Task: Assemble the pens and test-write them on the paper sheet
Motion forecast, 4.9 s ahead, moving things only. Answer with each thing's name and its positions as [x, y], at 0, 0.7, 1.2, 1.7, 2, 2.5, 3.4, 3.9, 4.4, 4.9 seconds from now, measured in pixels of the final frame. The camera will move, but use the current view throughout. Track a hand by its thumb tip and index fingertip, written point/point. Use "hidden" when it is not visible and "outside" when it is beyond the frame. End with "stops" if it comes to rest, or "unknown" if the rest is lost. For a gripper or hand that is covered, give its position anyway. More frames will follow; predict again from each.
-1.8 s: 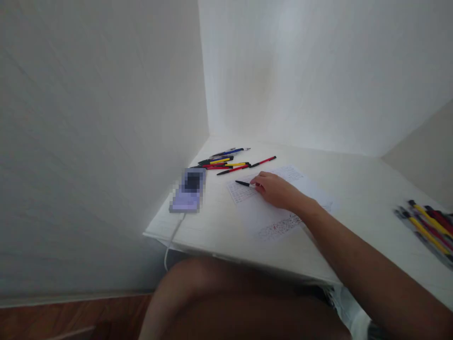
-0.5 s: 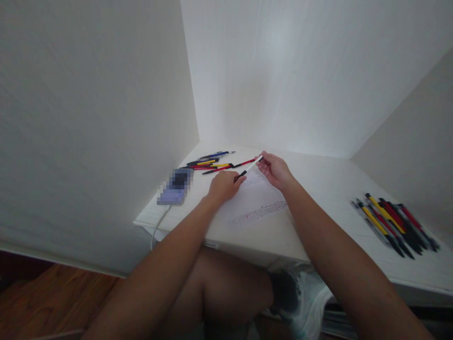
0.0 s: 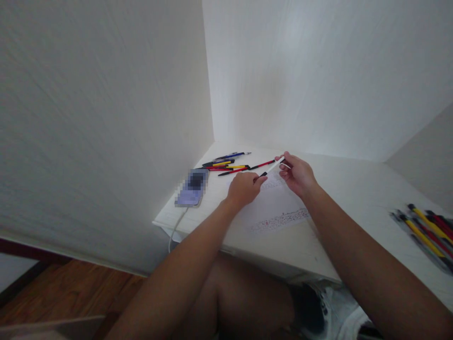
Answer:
black pen grip section: [260, 177] [251, 178] [256, 183] [255, 181] [255, 182] [257, 180] [254, 176] [250, 175] [254, 175] [254, 174]
white pen barrel: [274, 166] [263, 165] [268, 173] [269, 168] [267, 169] [268, 167] [267, 170] stops
black pen clip cap: [283, 161] [280, 170] [274, 177] stops
left hand: [265, 177]/[257, 187] [256, 177]/[252, 188] [259, 181]/[252, 192] [262, 181]/[253, 189] [263, 183]/[254, 190] [262, 179]/[254, 192] [256, 172]/[254, 185] [252, 173]/[252, 178] [256, 176]/[253, 177] [253, 171]/[250, 180]
right hand: [283, 152]/[282, 157] [276, 171]/[276, 171] [277, 168]/[277, 171] [276, 156]/[278, 164] [269, 160]/[272, 167] [270, 158]/[274, 166] [271, 163]/[277, 168] [269, 170]/[274, 169] [268, 168]/[274, 174] [269, 170]/[273, 168]

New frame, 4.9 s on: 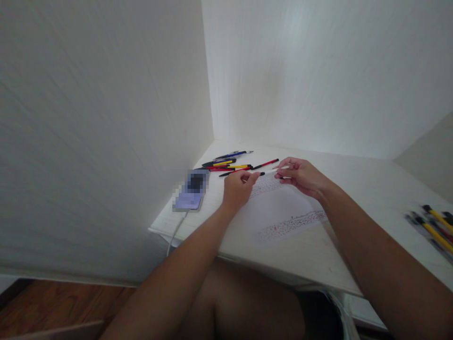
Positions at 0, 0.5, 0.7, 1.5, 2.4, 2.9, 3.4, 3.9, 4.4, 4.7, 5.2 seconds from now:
black pen grip section: [259, 175] [261, 177] [260, 178] [250, 176] [245, 176] [243, 175] [242, 180] hidden hidden hidden hidden
white pen barrel: [273, 170] [274, 176] [272, 176] [277, 174] [291, 174] [297, 174] [297, 179] stops
thin ink refill: hidden hidden hidden [265, 175] [260, 176] [259, 180] [258, 182] [257, 182] [259, 181] [258, 180] [265, 176]
left hand: [258, 172]/[255, 181] [260, 175]/[257, 183] [258, 171]/[255, 186] [248, 177]/[248, 174] [244, 174]/[246, 173] [240, 172]/[244, 174] [240, 180]/[243, 179] [252, 183]/[250, 183] [248, 181]/[247, 181] stops

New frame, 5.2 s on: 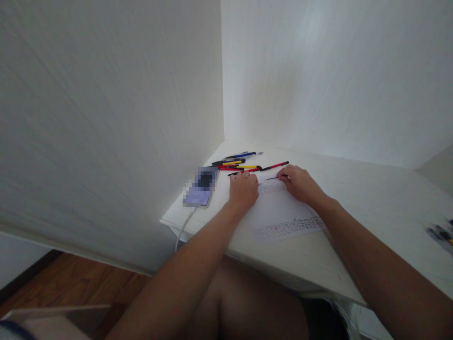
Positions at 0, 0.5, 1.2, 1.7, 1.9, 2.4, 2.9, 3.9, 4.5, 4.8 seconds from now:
thin ink refill: [274, 178] [273, 179] [279, 171] [286, 168] [286, 170] [285, 192] [281, 220] [278, 222] [301, 183] [290, 184]
scribbled paper sheet: [289, 206] [289, 206] [289, 206] [289, 206] [289, 206] [282, 209] [286, 211] [285, 208] [291, 215] [287, 213]
left hand: [256, 183]/[254, 184] [264, 182]/[261, 182] [268, 179]/[267, 182] [275, 210]/[261, 189] [271, 227]/[266, 193] [263, 231]/[269, 196] stops
right hand: [281, 176]/[277, 179] [278, 177]/[273, 182] [275, 174]/[276, 179] [279, 170]/[279, 176] [278, 171]/[280, 175] [274, 199]/[276, 200] [268, 230]/[270, 229] [267, 232]/[268, 233] [286, 190]/[286, 192] [278, 189]/[279, 189]

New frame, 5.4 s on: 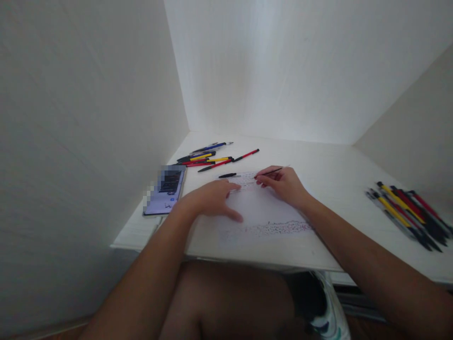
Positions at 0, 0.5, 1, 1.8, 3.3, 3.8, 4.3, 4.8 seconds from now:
thin ink refill: [270, 172] [314, 151] [307, 157] [312, 178] [307, 180] stops
scribbled paper sheet: [265, 204] [263, 206] [263, 206] [256, 208] [259, 207] stops
left hand: [242, 222]/[241, 187] [231, 170]/[229, 176] [243, 203]/[238, 179] [307, 223]/[298, 199] [306, 220]/[296, 197] stops
right hand: [257, 177]/[257, 177] [298, 148]/[299, 149] [296, 166]/[296, 165] [299, 189]/[297, 188] stops

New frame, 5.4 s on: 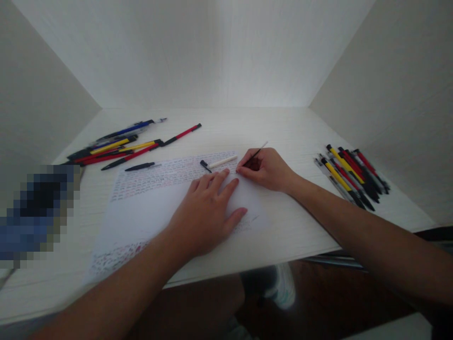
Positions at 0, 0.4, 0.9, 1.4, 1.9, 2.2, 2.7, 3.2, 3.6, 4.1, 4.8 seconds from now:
black pen grip section: [139, 167] [139, 167] [139, 167] [147, 166] [148, 165] [148, 165] [149, 164] [151, 166] [145, 163] stops
thin ink refill: [252, 157] [263, 149] [267, 140] [244, 117] [179, 144] [181, 140] [181, 143] [182, 151] [176, 149] [184, 141] [194, 131]
left hand: [243, 208]/[237, 181] [243, 208]/[237, 182] [208, 177]/[207, 175] [154, 169]/[155, 166] [156, 163]/[157, 164] [157, 156]/[158, 161] [162, 157]/[163, 162] [168, 159]/[167, 163] [166, 158]/[164, 160] [145, 168]/[160, 151] [159, 159]/[159, 152]
right hand: [238, 170]/[240, 169] [241, 165]/[244, 164] [250, 145]/[254, 145] [225, 121]/[228, 124] [160, 156]/[163, 157] [161, 151]/[170, 151] [163, 151]/[170, 153] [163, 162]/[165, 160] [160, 158]/[162, 158] [169, 146]/[177, 143] [178, 134]/[188, 133]

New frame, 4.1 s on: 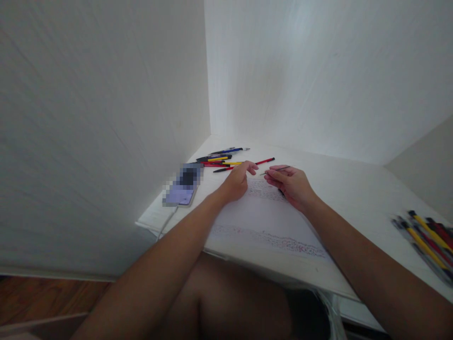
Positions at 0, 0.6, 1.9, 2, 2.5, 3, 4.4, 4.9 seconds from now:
thin ink refill: [277, 170] [286, 166] [272, 175] [270, 176] [266, 172] [264, 170] [262, 172] [257, 169]
left hand: [241, 179]/[257, 171] [253, 176]/[257, 173] [261, 183]/[264, 182] [261, 183]/[265, 182] [259, 183]/[260, 182] [251, 181]/[256, 178] [252, 183]/[253, 183] [257, 186]/[253, 182]
right hand: [268, 171]/[270, 170] [275, 165]/[279, 165] [261, 179]/[263, 177] [261, 180]/[261, 179] [274, 165]/[270, 165] [276, 165]/[270, 163] [269, 184]/[260, 181] [261, 182]/[263, 177]

